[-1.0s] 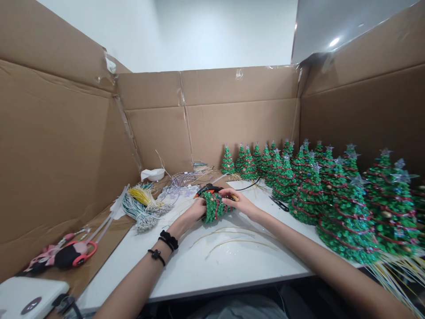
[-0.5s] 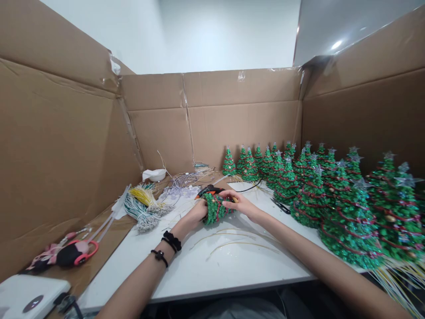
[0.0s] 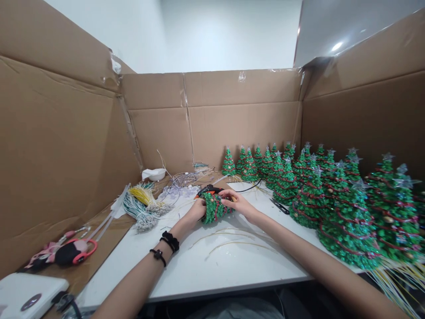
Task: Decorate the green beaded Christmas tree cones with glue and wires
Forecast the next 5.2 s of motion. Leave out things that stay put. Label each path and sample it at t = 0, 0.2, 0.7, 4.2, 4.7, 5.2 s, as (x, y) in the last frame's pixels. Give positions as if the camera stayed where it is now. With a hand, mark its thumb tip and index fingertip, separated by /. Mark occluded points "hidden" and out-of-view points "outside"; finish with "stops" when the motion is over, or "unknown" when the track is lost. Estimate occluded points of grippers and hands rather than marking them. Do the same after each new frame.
wooden-handled awl: (232, 200) (232, 200) (232, 201) (244, 203) (246, 204) (249, 210)
right hand: (221, 201)/(219, 195) (220, 203)/(219, 196) (220, 204)/(218, 194) (229, 194)/(227, 208) (229, 195)/(233, 208) (232, 200)/(234, 211)

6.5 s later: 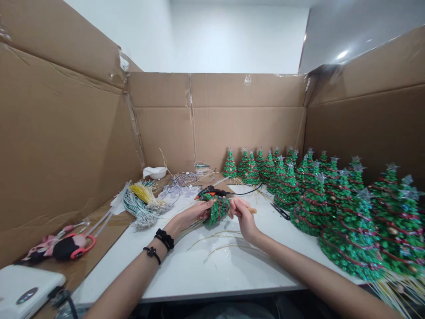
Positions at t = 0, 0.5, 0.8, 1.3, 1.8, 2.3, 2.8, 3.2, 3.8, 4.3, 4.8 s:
wooden-handled awl: (251, 210) (251, 212) (250, 213) (251, 213) (249, 217) (250, 210) (251, 210) (251, 206) (245, 206) (241, 205) (240, 204)
right hand: (234, 199)/(235, 212) (233, 200)/(234, 212) (233, 201)/(234, 213) (233, 202)/(235, 214) (232, 203)/(233, 216) (234, 199)/(233, 210) (232, 200)/(230, 203) (235, 198)/(233, 201) (236, 199)/(237, 200) (236, 202)/(238, 198) (236, 200)/(236, 196)

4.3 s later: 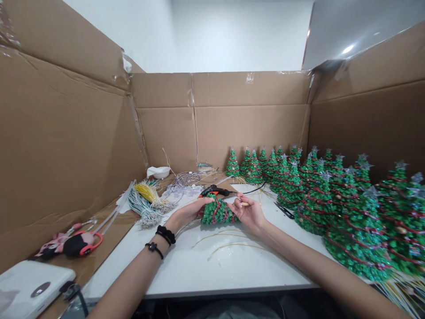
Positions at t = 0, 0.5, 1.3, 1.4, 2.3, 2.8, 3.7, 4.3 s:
green beaded Christmas tree: (218, 213) (219, 214) (223, 205) stops
wooden-handled awl: (244, 204) (243, 203) (244, 202) (245, 201) (256, 197) (225, 238) (244, 210) hidden
yellow and white wire strands: (235, 232) (235, 232) (235, 232) (235, 232) (235, 232) (220, 232) (221, 203) (225, 232)
left hand: (214, 200)/(214, 206) (215, 201)/(215, 206) (210, 191)/(212, 192) (221, 200)/(222, 199) (195, 183)/(197, 191) (200, 187)/(202, 178) (210, 183)/(214, 190) (232, 200)/(231, 212)
right hand: (239, 200)/(241, 197) (239, 199)/(239, 194) (240, 197)/(240, 194) (240, 197)/(240, 194) (242, 194)/(237, 192) (225, 234)/(213, 231) (233, 199)/(232, 195) (232, 200)/(230, 203)

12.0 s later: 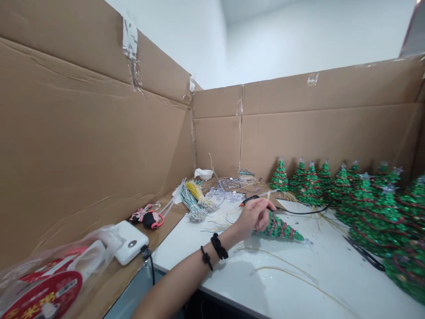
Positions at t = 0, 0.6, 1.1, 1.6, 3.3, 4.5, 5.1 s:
wooden-handled awl: hidden hidden (296, 245) (292, 194) hidden (312, 221) (299, 206)
yellow and white wire strands: (256, 237) (238, 212) (246, 209) (258, 209) (251, 220) (254, 217) (261, 216)
left hand: (267, 200)/(273, 212) (242, 182)/(245, 187) (256, 191)/(259, 199) (273, 198)/(270, 206) (265, 201)/(267, 211) (267, 199)/(269, 209) (281, 205)/(279, 211)

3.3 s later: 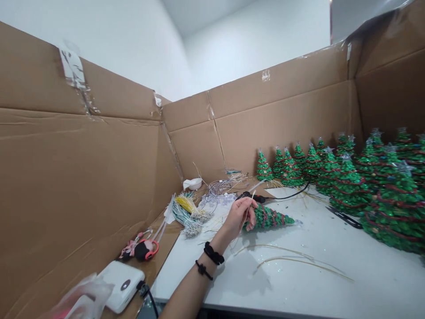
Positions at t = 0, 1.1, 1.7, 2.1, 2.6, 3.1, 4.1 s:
wooden-handled awl: hidden (294, 207) (282, 194) (286, 194) hidden hidden hidden
yellow and white wire strands: (244, 222) (246, 217) (252, 215) (258, 213) (269, 202) (271, 203) (270, 206)
left hand: (252, 198)/(257, 207) (254, 196)/(258, 205) (267, 198)/(267, 204) (270, 199)/(269, 206) (274, 205)/(269, 208) (274, 206)/(268, 210) (274, 207)/(269, 212)

